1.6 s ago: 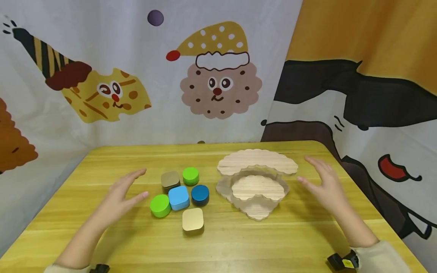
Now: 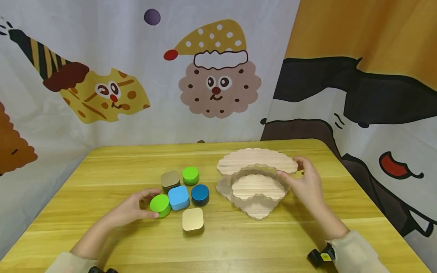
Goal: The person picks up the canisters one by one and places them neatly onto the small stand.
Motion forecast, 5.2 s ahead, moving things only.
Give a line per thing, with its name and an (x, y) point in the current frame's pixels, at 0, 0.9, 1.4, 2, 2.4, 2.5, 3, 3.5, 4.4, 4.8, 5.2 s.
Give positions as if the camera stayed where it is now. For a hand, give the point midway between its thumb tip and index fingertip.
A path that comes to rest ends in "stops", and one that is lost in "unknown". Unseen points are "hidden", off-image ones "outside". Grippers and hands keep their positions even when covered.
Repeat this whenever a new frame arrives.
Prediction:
large green round canister: (160, 206) (160, 204) (158, 200) (165, 193) (181, 188) (186, 188) (209, 185) (234, 181) (264, 165) (275, 160) (283, 155)
left hand: (160, 203) (161, 204) (161, 199) (168, 192) (184, 188) (190, 189) (214, 185) (239, 181) (271, 164) (281, 158) (289, 153)

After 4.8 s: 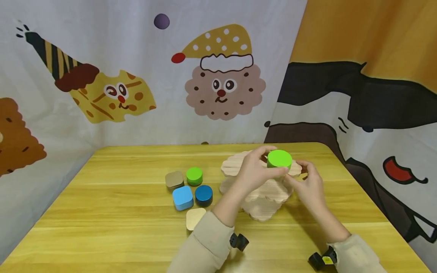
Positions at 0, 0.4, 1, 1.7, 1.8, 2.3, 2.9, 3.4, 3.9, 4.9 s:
large green round canister: (279, 162) (287, 157) (291, 158) stops
left hand: (285, 160) (293, 155) (297, 156) (299, 159) (299, 159) (297, 154) (297, 157) (277, 168) (244, 179) (201, 212)

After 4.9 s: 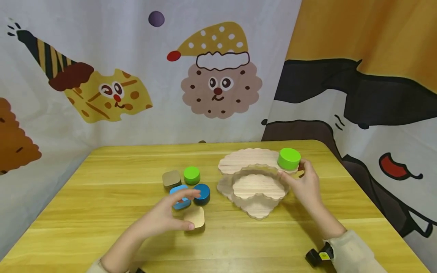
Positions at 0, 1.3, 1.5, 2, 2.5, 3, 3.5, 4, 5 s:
gold square canister: (195, 220) (194, 220) (193, 220) (197, 218) (200, 211) (215, 197) (229, 177) (244, 162) (264, 150)
left hand: (198, 210) (197, 220) (197, 220) (200, 218) (204, 211) (217, 196) (232, 176) (246, 160) (266, 146)

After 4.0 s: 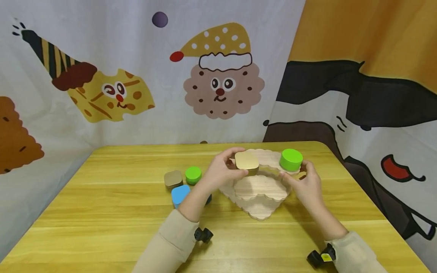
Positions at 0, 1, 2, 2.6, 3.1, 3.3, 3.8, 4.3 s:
gold square canister: (247, 162) (267, 150) stops
left hand: (248, 161) (269, 147) (272, 148) (271, 148) (262, 146) (255, 147) (233, 156) (214, 165)

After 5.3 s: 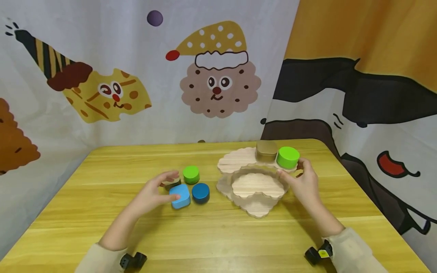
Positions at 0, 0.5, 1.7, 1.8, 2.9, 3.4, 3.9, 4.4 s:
light blue square canister: (180, 196) (180, 196) (179, 195) (180, 196) (189, 179) (204, 168) (222, 160) (237, 154)
left hand: (181, 184) (179, 191) (182, 194) (182, 194) (191, 177) (207, 166) (224, 158) (239, 150)

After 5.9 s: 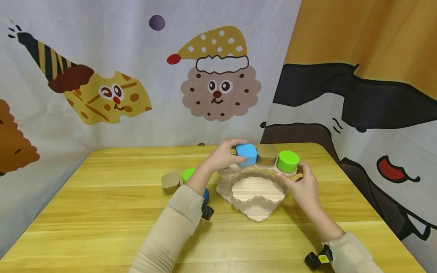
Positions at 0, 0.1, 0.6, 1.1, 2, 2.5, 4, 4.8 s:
gold square canister: (171, 183) (171, 183) (171, 183) (171, 183) (171, 183) (171, 183) (170, 180) (184, 171)
left hand: (248, 151) (248, 151) (233, 153) (212, 159) (180, 166) (171, 173) (172, 177) (187, 168)

